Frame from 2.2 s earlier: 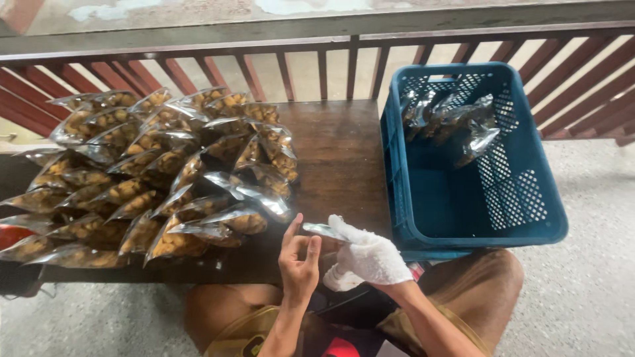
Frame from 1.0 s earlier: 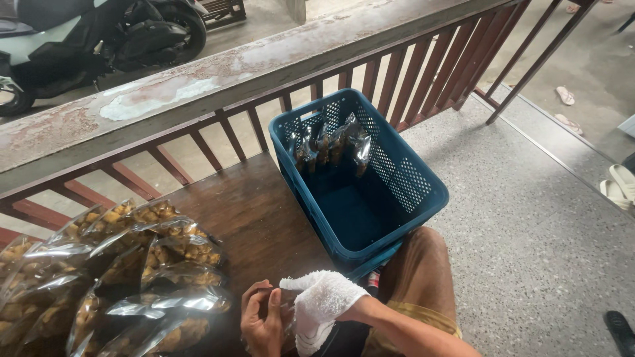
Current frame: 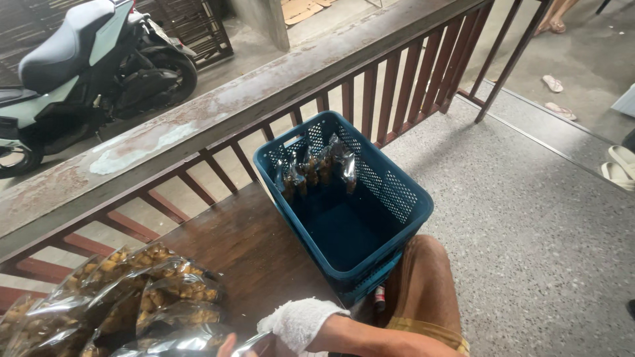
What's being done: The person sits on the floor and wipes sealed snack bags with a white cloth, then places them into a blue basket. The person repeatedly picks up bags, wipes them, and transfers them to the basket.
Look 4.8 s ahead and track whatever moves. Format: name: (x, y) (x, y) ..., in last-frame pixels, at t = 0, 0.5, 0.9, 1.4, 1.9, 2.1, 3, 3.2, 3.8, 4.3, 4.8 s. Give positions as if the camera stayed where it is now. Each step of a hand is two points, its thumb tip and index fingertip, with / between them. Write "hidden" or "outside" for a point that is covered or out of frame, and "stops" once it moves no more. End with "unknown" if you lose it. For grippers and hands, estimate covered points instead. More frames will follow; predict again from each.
white cloth: (300, 323) (256, 339) (281, 302) (383, 182) (381, 199) (388, 190) (385, 185) (385, 183) (248, 232) (283, 288) (283, 302)
clear and silver snack bag: (253, 346) hidden hidden hidden hidden hidden hidden hidden hidden hidden outside
clear and silver snack bag: (349, 171) (349, 171) (349, 171) (349, 171) (349, 171) (346, 172) (333, 177) (334, 167) (219, 247) (245, 282) (234, 299)
left hand: (251, 333)/(250, 332) (263, 323)/(265, 330) (257, 303)/(265, 316) (322, 183)/(320, 190) (330, 181)/(327, 181) (330, 195)/(333, 187) (325, 183)/(323, 180) (327, 181)/(323, 188) (234, 272)/(238, 273) (250, 293)/(253, 299) (248, 311)/(251, 314)
right hand: (277, 349)/(267, 343) (245, 351)/(237, 341) (286, 302)/(271, 300) (357, 175)/(351, 173) (372, 170)/(366, 167) (376, 176)/(370, 171) (368, 177)/(361, 169) (357, 171)/(351, 163) (262, 271)/(264, 257) (264, 304)/(254, 286) (268, 328)/(261, 320)

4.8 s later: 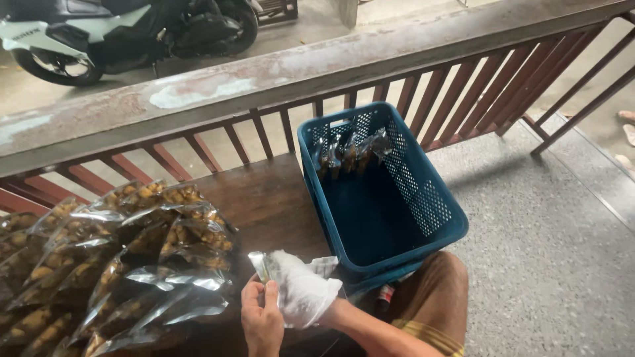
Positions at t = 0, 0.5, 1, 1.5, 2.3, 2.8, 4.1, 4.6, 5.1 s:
white cloth: (304, 288) (291, 273) (288, 284) (314, 286) (291, 294) (314, 295) (319, 295) (314, 293) (303, 221)
clear and silver snack bag: (263, 270) (270, 268) (277, 273) (284, 279) (282, 329) (278, 313) (274, 294) (268, 299) (253, 228)
left hand: (271, 285)/(272, 288) (277, 289)/(279, 294) (284, 294)/(287, 280) (286, 292)/(286, 300) (298, 319)/(270, 295) (303, 315)/(281, 302) (286, 288)/(281, 282) (288, 292)/(283, 286) (266, 269)/(257, 259)
right hand: (284, 307)/(279, 297) (289, 304)/(283, 287) (284, 304)/(282, 283) (304, 284)/(296, 274) (286, 304)/(279, 290) (298, 296)/(281, 287) (300, 295)/(298, 289) (302, 302)/(294, 289) (290, 210)/(285, 202)

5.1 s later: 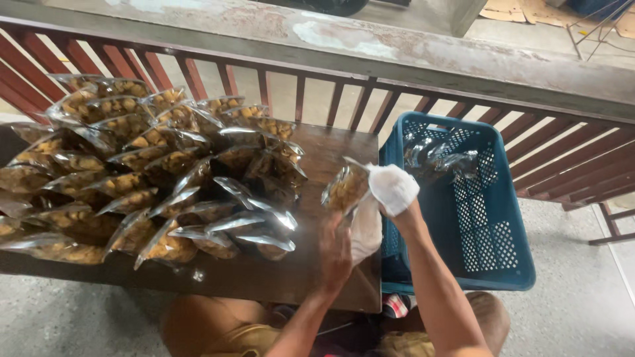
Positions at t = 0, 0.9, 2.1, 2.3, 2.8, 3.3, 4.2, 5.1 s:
white cloth: (384, 198) (513, 175) (459, 197) (413, 220) (375, 248) (396, 263) (384, 247) (398, 260)
clear and silver snack bag: (345, 185) (304, 134) stops
clear and silver snack bag: (414, 154) (414, 154) (413, 205) (366, 209) (337, 255) (343, 258) (340, 261) (346, 258)
left hand: (346, 228)/(339, 215) (406, 183)/(419, 170) (446, 205)/(443, 205) (387, 220)/(391, 229) (351, 252)/(358, 241) (346, 263)/(328, 229) (359, 270)/(349, 244) (349, 244)/(351, 244)
right hand: (377, 183)/(374, 174) (546, 177)/(540, 159) (435, 205)/(450, 176) (377, 231)/(390, 199) (345, 273)/(352, 234) (356, 294)/(350, 271) (361, 264)/(358, 251) (374, 272)/(369, 254)

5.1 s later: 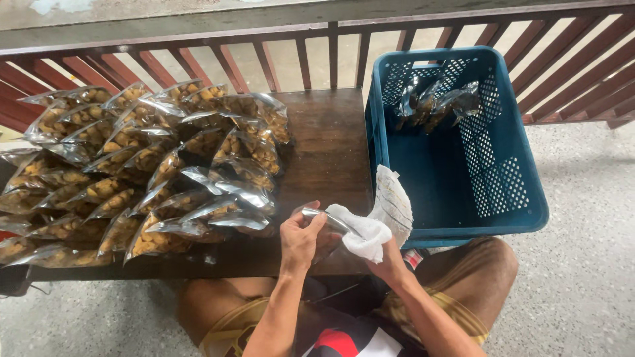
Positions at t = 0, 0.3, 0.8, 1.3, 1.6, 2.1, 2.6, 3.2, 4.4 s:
white cloth: (375, 223) (376, 218) (375, 217) (374, 217) (375, 217) (373, 219) (374, 218) (373, 210) (341, 148)
clear and silver snack bag: (325, 228) (326, 223) (326, 220) (324, 220) (323, 219) (321, 220) (322, 221) (325, 229) (309, 141)
left hand: (324, 214)/(327, 214) (337, 216)/(334, 213) (336, 218)/(333, 215) (335, 221)/(329, 216) (334, 223)/(330, 217) (333, 224)/(328, 215) (326, 220)/(328, 215) (328, 225)/(330, 220) (322, 186)/(328, 181)
right hand: (351, 239)/(346, 222) (351, 240)/(348, 219) (351, 235)/(351, 223) (355, 232)/(353, 221) (353, 232)/(352, 222) (353, 232)/(352, 223) (351, 234)/(349, 220) (348, 228)/(349, 221) (345, 125)/(336, 122)

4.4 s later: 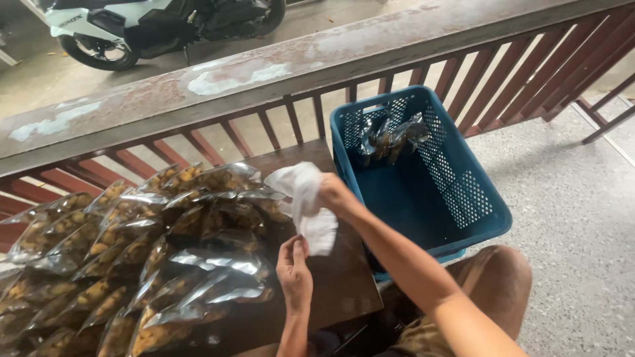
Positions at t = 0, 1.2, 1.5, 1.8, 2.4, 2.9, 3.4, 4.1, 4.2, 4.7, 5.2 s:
white cloth: (308, 201) (459, 155) (411, 197) (322, 241) (333, 282) (339, 272) (356, 261) (343, 277) (328, 265) (347, 268) (339, 275)
clear and silver snack bag: (368, 141) (373, 129) (346, 190) (302, 264) (306, 274) (312, 256) (310, 263) (319, 280) (323, 280) (324, 259) (319, 253)
left hand: (298, 240)/(303, 234) (367, 134)/(362, 133) (332, 195)/(333, 204) (306, 252)/(309, 244) (307, 275)/(312, 284) (293, 278)/(291, 262) (325, 266)/(294, 254) (338, 285)/(312, 262) (344, 277)/(320, 254) (316, 255)/(304, 252) (311, 245)/(316, 249)
right hand: (306, 180)/(298, 179) (439, 145)/(439, 141) (391, 209)/(386, 196) (320, 270)/(316, 232) (319, 281)/(319, 246) (336, 295)/(329, 270) (355, 274)/(347, 258) (341, 276)/(331, 259) (340, 271)/(331, 256) (356, 257)/(352, 249) (348, 273)/(340, 255)

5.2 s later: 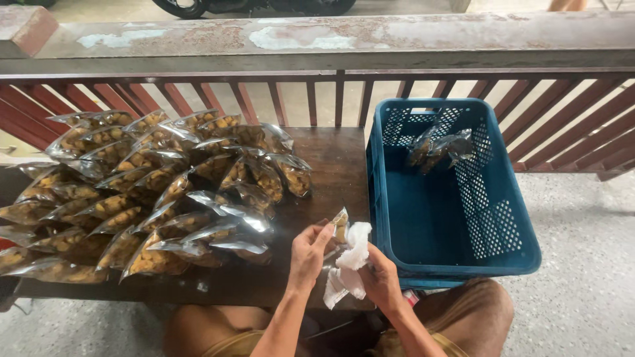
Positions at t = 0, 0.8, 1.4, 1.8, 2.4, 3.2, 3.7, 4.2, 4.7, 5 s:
white cloth: (349, 263) (343, 261) (342, 262) (351, 262) (334, 261) (343, 261) (365, 259) (375, 260) (373, 263) (371, 265)
clear and silver snack bag: (336, 236) (323, 254) (322, 248) (321, 248) (312, 236) (320, 235) (328, 238) (338, 247) stops
left hand: (332, 226)/(335, 231) (319, 247)/(322, 248) (317, 245)/(321, 248) (315, 242)/(320, 238) (322, 240)/(325, 233) (332, 240)/(328, 224) (321, 235)/(322, 228) (344, 234)/(345, 241) stops
right hand: (359, 263)/(356, 243) (347, 259)/(341, 245) (352, 255)/(338, 247) (369, 255)/(355, 243) (347, 255)/(340, 237) (348, 252)/(343, 229) (382, 236)/(381, 217) (404, 250)/(398, 222) (397, 254)/(394, 236) (391, 247)/(384, 235)

